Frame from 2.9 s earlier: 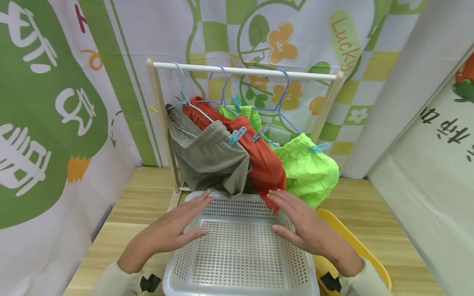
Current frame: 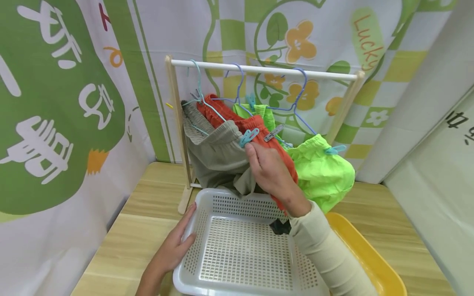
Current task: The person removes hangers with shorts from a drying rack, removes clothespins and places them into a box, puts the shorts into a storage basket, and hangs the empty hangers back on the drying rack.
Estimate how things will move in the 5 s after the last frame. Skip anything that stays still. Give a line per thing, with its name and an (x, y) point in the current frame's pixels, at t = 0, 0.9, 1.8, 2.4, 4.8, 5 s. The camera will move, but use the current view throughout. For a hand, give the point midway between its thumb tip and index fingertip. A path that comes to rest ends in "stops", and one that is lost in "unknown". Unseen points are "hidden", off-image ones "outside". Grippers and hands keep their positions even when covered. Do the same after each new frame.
gray shorts: (221, 158) (224, 155) (229, 150) (238, 155) (250, 218) (252, 217)
light turquoise wire hanger: (204, 108) (206, 107) (215, 96) (228, 104) (257, 204) (258, 205)
blue clothespin: (249, 137) (258, 132) (271, 130) (287, 141) (332, 214) (331, 215)
yellow clothespin: (170, 106) (169, 108) (167, 92) hidden (171, 222) (176, 220)
left hand: (199, 218) (200, 218) (199, 219) (198, 219) (197, 228) (198, 226)
right hand: (252, 154) (260, 147) (272, 146) (289, 161) (335, 219) (333, 222)

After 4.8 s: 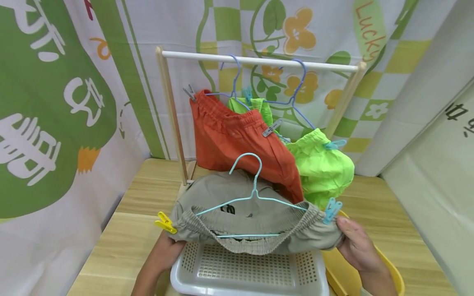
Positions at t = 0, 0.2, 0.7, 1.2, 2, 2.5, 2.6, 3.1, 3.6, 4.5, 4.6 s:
blue clothespin: (332, 210) (330, 212) (330, 215) (327, 217) (325, 225) (324, 226) (324, 226) (326, 223) (340, 217) hidden hidden
yellow clothespin: (166, 223) (171, 221) (178, 215) (178, 219) stops
left hand: (194, 226) (195, 224) (185, 218) (187, 225) stops
right hand: (334, 216) (332, 218) (332, 223) (328, 228) (333, 224) (334, 220) (333, 221) (336, 218) (352, 214) (342, 217) (341, 215)

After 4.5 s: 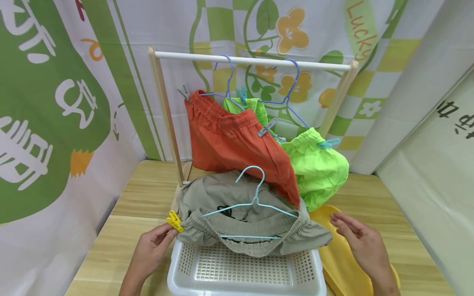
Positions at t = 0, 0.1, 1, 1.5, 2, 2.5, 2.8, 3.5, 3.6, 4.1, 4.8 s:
yellow clothespin: (175, 221) (175, 221) (175, 221) (174, 222) (174, 222) (173, 220) (172, 219) (172, 223) (172, 223) (169, 217) (210, 224)
right hand: (338, 215) (336, 213) (244, 207) (200, 211) (184, 209) (176, 221) (173, 221) (171, 226) (171, 226) (171, 219) (215, 224)

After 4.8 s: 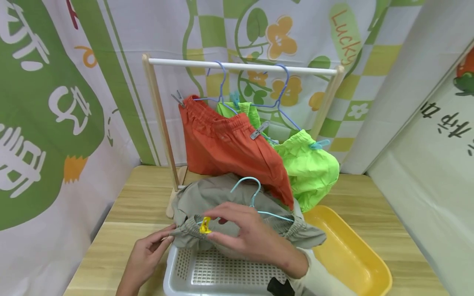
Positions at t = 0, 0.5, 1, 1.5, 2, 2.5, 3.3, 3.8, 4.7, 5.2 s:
gray shorts: (242, 215) (243, 217) (243, 218) (243, 217) (243, 217) (242, 218) (246, 221) (250, 224) stops
light turquoise wire hanger: (251, 210) (250, 215) (250, 215) (250, 214) (250, 214) (250, 213) (258, 222) stops
yellow clothespin: (205, 225) (280, 212) (322, 212) (329, 221) hidden hidden hidden hidden hidden hidden
left hand: (179, 234) (179, 233) (179, 233) (179, 232) (179, 233) (179, 231) (193, 232) (194, 240) (201, 243) (207, 239)
right hand: (210, 225) (289, 211) (330, 212) (334, 219) (328, 219) (313, 226) (324, 227) (332, 227) (326, 228) (329, 225)

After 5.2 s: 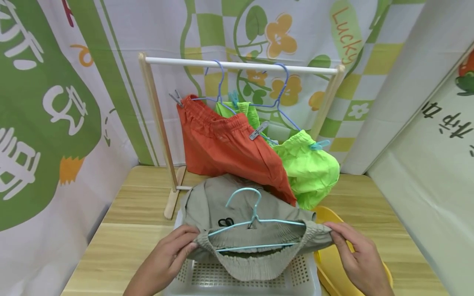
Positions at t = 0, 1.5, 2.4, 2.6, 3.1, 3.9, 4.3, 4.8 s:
gray shorts: (250, 228) (249, 226) (251, 221) stops
light turquoise wire hanger: (254, 224) (246, 226) (242, 227) (242, 221) (238, 212) (242, 216) (240, 211) (244, 210)
left hand: (205, 242) (191, 238) (191, 235) (192, 234) (190, 230) (193, 234) stops
right hand: (329, 228) (333, 229) (345, 228) (345, 227) (343, 225) (331, 219) (337, 210) (346, 212)

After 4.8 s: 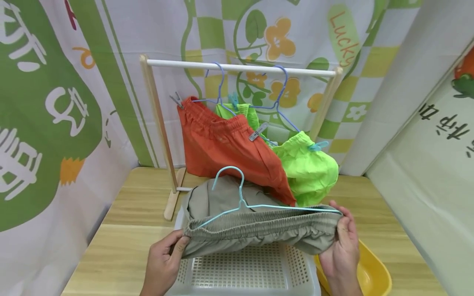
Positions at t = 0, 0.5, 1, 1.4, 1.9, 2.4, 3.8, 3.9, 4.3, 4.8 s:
gray shorts: (250, 221) (248, 221) (244, 223) (243, 226) (243, 233) stops
light turquoise wire hanger: (244, 210) (241, 212) (240, 219) (242, 218) (243, 220) (248, 226) (263, 232) (264, 232) (269, 233) (278, 233)
left hand: (195, 234) (193, 235) (188, 236) (192, 237) (193, 238) (195, 241) (204, 241) stops
right hand: (344, 212) (331, 211) (322, 224) (320, 225) (322, 226) (327, 223) (325, 236) (326, 235) (332, 236) (342, 238)

